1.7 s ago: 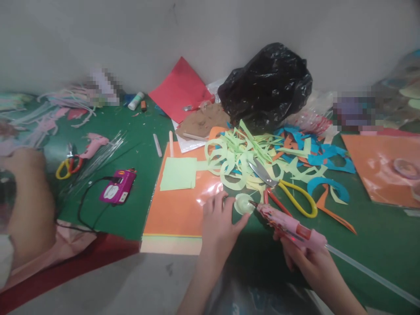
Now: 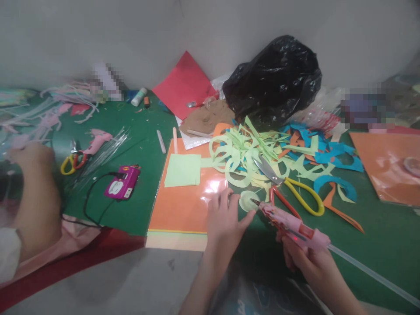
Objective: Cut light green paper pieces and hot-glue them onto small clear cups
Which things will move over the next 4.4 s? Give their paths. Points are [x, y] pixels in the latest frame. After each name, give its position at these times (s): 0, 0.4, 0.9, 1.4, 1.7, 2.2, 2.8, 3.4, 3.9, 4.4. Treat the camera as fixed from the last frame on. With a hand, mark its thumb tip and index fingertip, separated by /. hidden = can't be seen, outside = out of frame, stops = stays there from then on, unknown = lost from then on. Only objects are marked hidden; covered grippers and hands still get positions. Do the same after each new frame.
pink hot glue gun: [297, 227] [296, 227] [295, 228] [298, 233] [302, 236] [303, 235] [305, 236] [325, 241] [346, 214] [360, 196]
left hand: [251, 209]/[240, 200] [251, 209]/[240, 200] [251, 209]/[240, 200] [250, 209]/[240, 200] [251, 210]/[240, 201] [250, 210]/[240, 201] [250, 209]/[240, 201] [251, 209]/[240, 201] [227, 202]/[222, 192] [202, 176]/[196, 169]
right hand: [281, 237]/[278, 249] [280, 237]/[280, 248] [279, 238]/[281, 251] [283, 242]/[279, 249] [285, 241]/[281, 252] [286, 242]/[287, 260] [286, 246]/[293, 269] [306, 247]/[299, 252] unknown

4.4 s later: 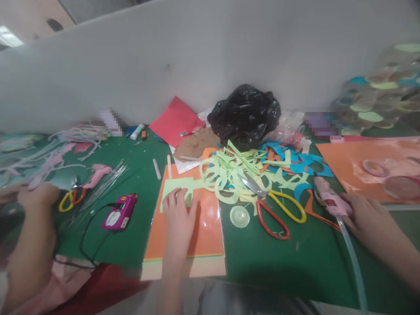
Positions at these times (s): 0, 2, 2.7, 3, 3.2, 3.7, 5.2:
left hand: [195, 198]/[189, 192] [245, 234]/[234, 202] [240, 222]/[235, 211] [238, 221]/[235, 209] stops

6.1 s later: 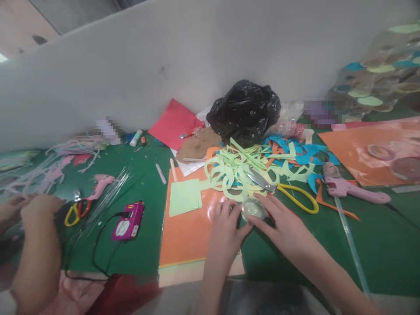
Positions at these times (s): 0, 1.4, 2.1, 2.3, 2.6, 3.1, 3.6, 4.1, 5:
left hand: [248, 220]/[245, 211] [192, 204]/[187, 198] [193, 207]/[189, 201] stops
right hand: [251, 213]/[251, 197] [273, 203]/[272, 184] [197, 130]/[191, 128] [196, 132]/[196, 132] [200, 136]/[201, 133] [202, 138]/[203, 134] [204, 135]/[207, 129] [199, 136]/[204, 137] [198, 128]/[200, 132]

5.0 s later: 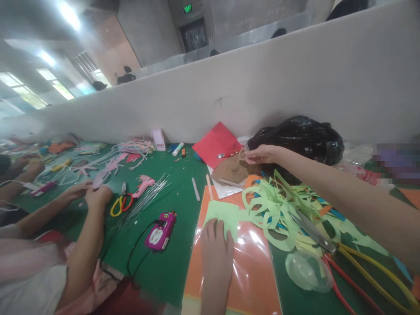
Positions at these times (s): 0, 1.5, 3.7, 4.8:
small clear plastic cup: [245, 157] [318, 246] [314, 273] [314, 273]
left hand: [225, 233]/[225, 225] [229, 231]/[227, 223] [233, 235]/[227, 227] [220, 230]/[222, 220]
right hand: [242, 150]/[242, 154] [333, 262]/[310, 235] unknown

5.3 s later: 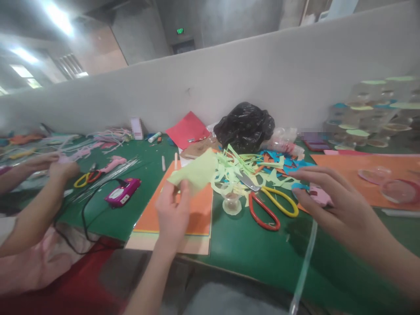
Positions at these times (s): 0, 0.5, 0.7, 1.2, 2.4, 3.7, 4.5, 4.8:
small clear plastic cup: [232, 198] [232, 198] [232, 198] [227, 191] stops
light green paper square: [196, 172] [282, 149] [281, 150] [267, 162] [246, 154] [252, 162] [249, 163] [259, 172]
left hand: [183, 180]/[184, 180] [224, 189]/[211, 172] [232, 209]/[225, 198] [229, 200]/[227, 189] [240, 148]/[239, 150] [242, 156]/[236, 149] [240, 153]/[237, 158] [249, 163]/[248, 160]
right hand: [293, 189]/[285, 174] [283, 157]/[275, 160] [278, 157]/[273, 159] [270, 165]/[264, 164] [269, 172]/[262, 158] [258, 170]/[262, 181] [262, 181]/[258, 166] [264, 181]/[254, 174]

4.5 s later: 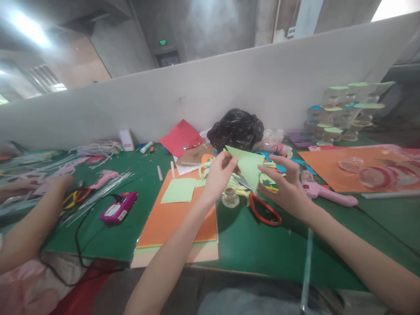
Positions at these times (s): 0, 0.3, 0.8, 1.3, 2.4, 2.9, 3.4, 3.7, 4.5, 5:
light green paper square: [247, 165] [258, 173] [256, 174] [260, 168] [261, 167] [263, 166] [265, 166] [266, 166] [268, 180] [270, 180]
left hand: [239, 157]/[237, 162] [249, 165]/[247, 163] [249, 168]/[248, 159] [253, 170]/[260, 168] [253, 169]/[258, 165] [260, 173]/[264, 169] [261, 176]/[265, 167] [257, 176]/[267, 167] [262, 176]/[262, 183] [264, 178]/[264, 182]
right hand: [262, 181]/[259, 167] [263, 181]/[254, 175] [261, 182]/[253, 180] [263, 173]/[263, 176] [263, 175]/[265, 181] [264, 172]/[262, 180] [264, 171]/[267, 174] [265, 170]/[264, 166] [267, 167]/[271, 171] [271, 164]/[274, 171]

